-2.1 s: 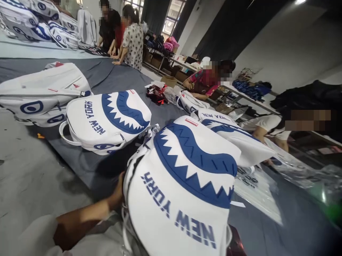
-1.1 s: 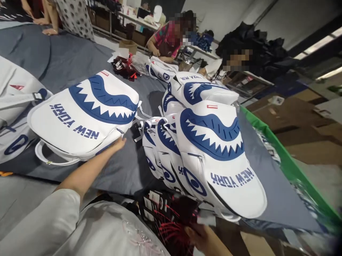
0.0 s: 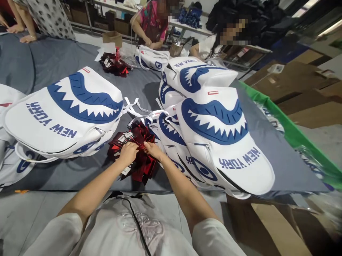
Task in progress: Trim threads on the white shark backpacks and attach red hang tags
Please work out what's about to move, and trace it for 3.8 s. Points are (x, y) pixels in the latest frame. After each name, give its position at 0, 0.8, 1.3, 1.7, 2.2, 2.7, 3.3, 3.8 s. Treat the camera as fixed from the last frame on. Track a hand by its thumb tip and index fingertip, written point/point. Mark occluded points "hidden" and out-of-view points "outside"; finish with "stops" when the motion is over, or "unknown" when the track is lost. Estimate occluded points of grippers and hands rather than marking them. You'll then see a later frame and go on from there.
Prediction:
red hang tag with barcode label: hidden hidden (145, 182) (148, 187) (160, 183) (163, 181) (167, 183) (167, 179)
left hand: (138, 151)/(140, 149) (139, 151)/(139, 147) (151, 157)/(150, 154) (159, 176)/(160, 173) (163, 173)/(167, 172) (168, 172)/(168, 172) (165, 178)/(168, 171) (163, 171)/(167, 171)
right hand: (144, 143)/(143, 148) (138, 156)/(137, 158) (152, 175)/(151, 181) (171, 178)/(171, 171) (173, 175)/(170, 171) (172, 174)/(171, 170) (173, 176)/(174, 182) (173, 178)/(173, 179)

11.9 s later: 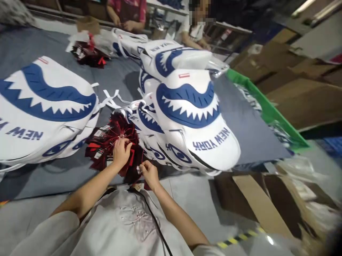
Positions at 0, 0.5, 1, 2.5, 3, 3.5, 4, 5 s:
red hang tag with barcode label: (136, 173) (147, 181) (150, 184) (157, 186) (156, 185) stops
left hand: (131, 143)/(130, 140) (154, 165)/(155, 167) unknown
right hand: (141, 164)/(140, 167) (168, 169)/(167, 163) (172, 170)/(169, 167) (175, 167)/(175, 168) (175, 168)/(173, 169) (174, 169)/(172, 170) (175, 169)/(173, 170) (175, 168)/(174, 168)

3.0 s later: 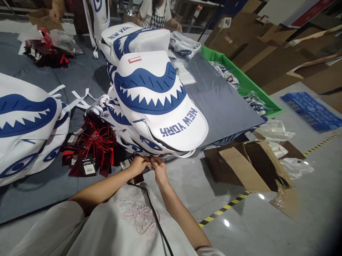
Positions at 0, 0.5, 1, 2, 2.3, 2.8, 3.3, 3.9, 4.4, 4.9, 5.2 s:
red hang tag with barcode label: (138, 178) (138, 178) (138, 179) (136, 178) (137, 179) (136, 179) (136, 181) (135, 179) (130, 168) (121, 163) hidden
left hand: (149, 163)/(151, 165) (150, 163)/(150, 163) (150, 163)/(151, 161) (152, 162)/(152, 163) (152, 162)/(152, 162) (151, 163)/(152, 162) (148, 162)/(150, 161) (147, 162)/(148, 161) (113, 149)/(113, 146) (99, 138)/(95, 133) (94, 135)/(91, 132)

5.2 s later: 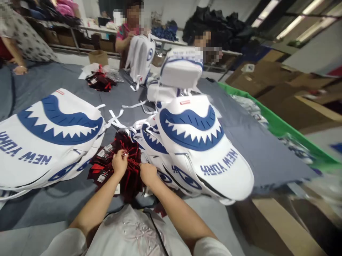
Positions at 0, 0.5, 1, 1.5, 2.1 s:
red hang tag with barcode label: hidden (162, 212) (179, 214) (176, 219) (183, 225)
left hand: (125, 154)/(122, 150) (169, 191)/(170, 192) (190, 196)/(193, 196) (202, 211)/(204, 202) (204, 209)/(211, 211)
right hand: (144, 168)/(140, 168) (168, 199)/(163, 198) (212, 207)/(210, 200) (226, 216)/(220, 214) (218, 209)/(215, 211)

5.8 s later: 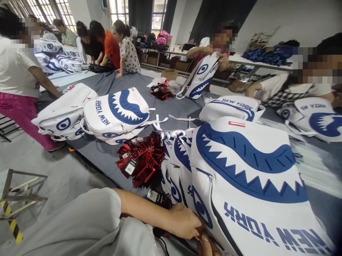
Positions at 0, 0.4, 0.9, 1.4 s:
red hang tag with barcode label: hidden hidden (159, 221) (161, 208)
left hand: (201, 238)/(197, 233) (202, 239)/(200, 236) (200, 233)/(201, 236) (136, 134)/(137, 130)

